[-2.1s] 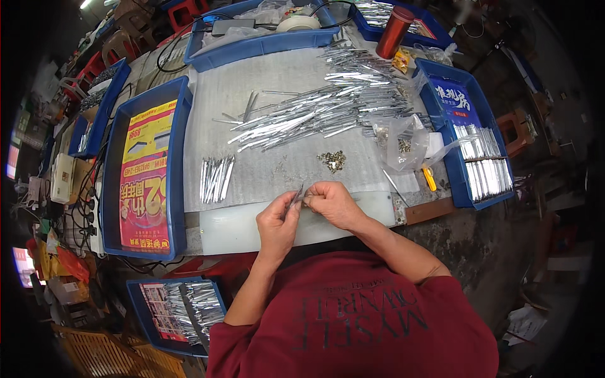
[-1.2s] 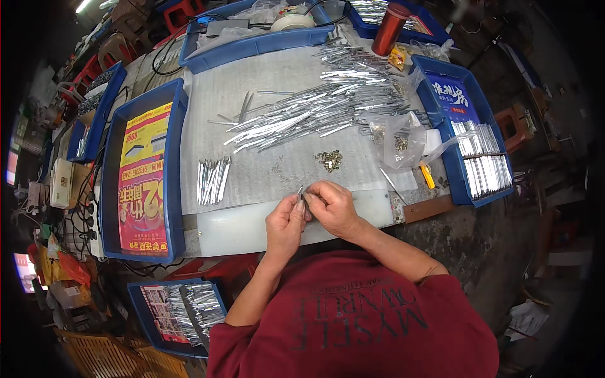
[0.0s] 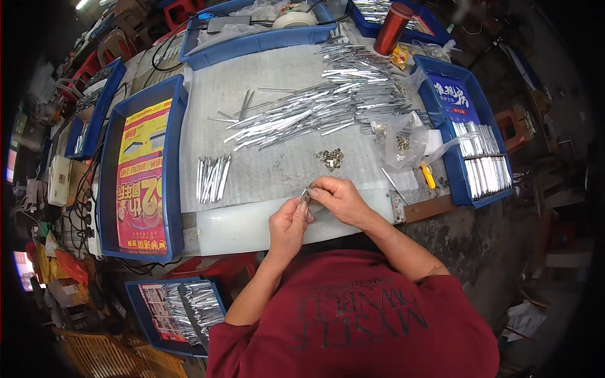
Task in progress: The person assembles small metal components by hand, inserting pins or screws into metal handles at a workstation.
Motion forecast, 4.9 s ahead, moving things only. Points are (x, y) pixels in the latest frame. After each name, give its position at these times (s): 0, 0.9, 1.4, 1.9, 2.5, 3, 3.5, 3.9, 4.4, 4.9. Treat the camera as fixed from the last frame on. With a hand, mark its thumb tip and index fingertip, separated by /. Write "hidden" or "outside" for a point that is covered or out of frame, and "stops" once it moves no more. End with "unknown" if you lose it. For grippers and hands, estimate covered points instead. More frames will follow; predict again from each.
slim silver metal handle: (304, 195) (301, 196) (302, 196) (302, 196) (302, 196) (303, 193) (305, 191) (314, 191) (317, 194) (320, 192)
left hand: (304, 203)/(311, 197) (302, 204)/(310, 202) (303, 204)/(309, 201) (303, 205)/(309, 201) (302, 206)/(304, 196) (304, 205)/(301, 189) (305, 200)/(304, 186) (309, 202)/(310, 187) (313, 202)/(314, 189) (315, 202)/(317, 189)
right hand: (311, 192)/(311, 192) (346, 169)/(347, 164) (344, 167)/(346, 167) (352, 163)/(356, 164) (350, 169)/(348, 169) (334, 182)/(333, 179) (324, 189)/(321, 189) stops

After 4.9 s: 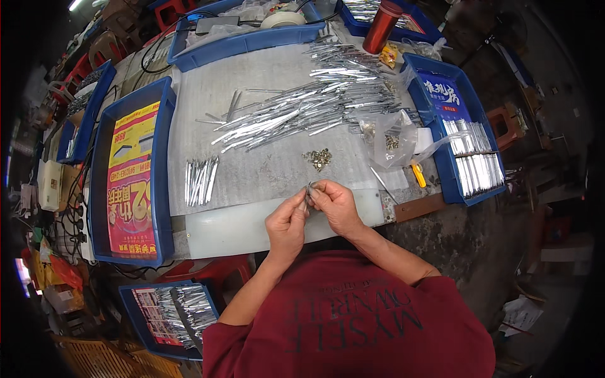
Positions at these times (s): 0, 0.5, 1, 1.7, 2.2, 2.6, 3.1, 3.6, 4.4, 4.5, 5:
slim silver metal handle: (308, 193) (308, 192) (311, 192) (311, 191) (313, 194) (310, 188) (316, 186) (321, 187) (325, 187) (328, 189) (318, 201)
left hand: (303, 203)/(305, 190) (305, 202)/(306, 188) (307, 203)/(307, 188) (306, 202)/(307, 187) (309, 204)/(310, 190) (306, 201)/(309, 188) (307, 203)/(309, 191) (313, 199)/(315, 183) (321, 199)/(324, 183) (318, 200)/(321, 185) (312, 210)/(316, 198)
right hand: (313, 190)/(308, 192) (313, 191)/(309, 190) (314, 186)/(310, 196) (317, 183)/(313, 195) (318, 179)/(316, 187) (318, 178)/(317, 179) (318, 183)/(319, 181) (322, 185)/(325, 188) (330, 182)/(331, 186) (328, 184)/(330, 187) (323, 195)/(325, 195)

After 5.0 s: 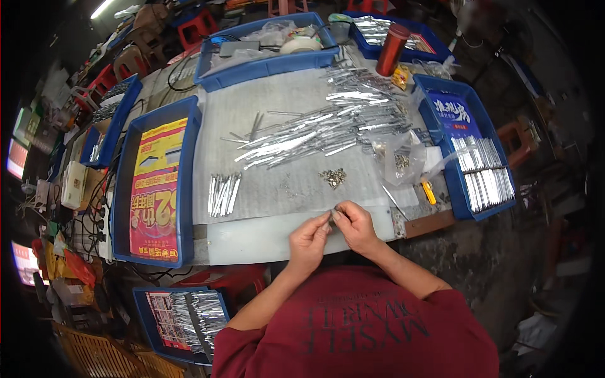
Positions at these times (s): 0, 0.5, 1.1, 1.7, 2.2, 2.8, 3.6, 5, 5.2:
slim silver metal handle: (332, 215) (318, 229) (336, 221) (263, 199) (213, 182) hidden hidden hidden hidden
slim silver metal handle: hidden hidden hidden hidden hidden hidden (279, 202) (287, 206) (292, 205)
left hand: (326, 224)/(330, 213) (305, 246)/(316, 230) (328, 238)/(340, 223) (334, 223)/(344, 210) (216, 190)/(217, 182) (235, 142)/(240, 138) (274, 210)/(273, 204) (283, 213)/(282, 207) (290, 212)/(290, 206)
right hand: (337, 211)/(338, 210) (361, 215)/(362, 215) (366, 212)/(365, 214) (372, 211)/(369, 214) (371, 210)/(368, 215) (368, 212)/(367, 216) (332, 207)/(333, 203) (308, 199)/(309, 197) (309, 207)/(309, 206)

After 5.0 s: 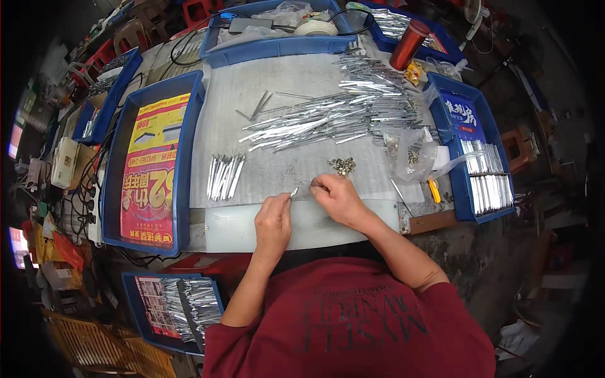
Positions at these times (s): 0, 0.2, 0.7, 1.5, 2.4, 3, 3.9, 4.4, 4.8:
slim silver metal handle: (293, 194) (299, 193) (312, 194) stops
left hand: (288, 201)/(288, 194) (297, 200)/(296, 193) (310, 202)/(312, 197) stops
right hand: (316, 187)/(316, 186) (316, 196)/(316, 195) (320, 196)/(320, 196) (324, 196)/(326, 194) (324, 190)/(323, 193) (355, 171)/(354, 167) (354, 180)/(356, 180) (351, 183)/(354, 181) (357, 182)/(355, 181)

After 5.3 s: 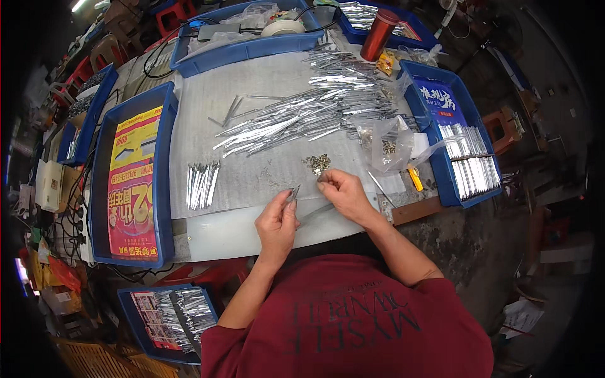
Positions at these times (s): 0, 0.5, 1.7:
slim silver metal handle: (294, 193) (307, 193) (309, 191)
left hand: (293, 202)/(292, 194) (301, 202)/(303, 191) (306, 202)/(307, 191)
right hand: (323, 185)/(323, 183) (313, 191)/(312, 193) (315, 187)/(310, 189)

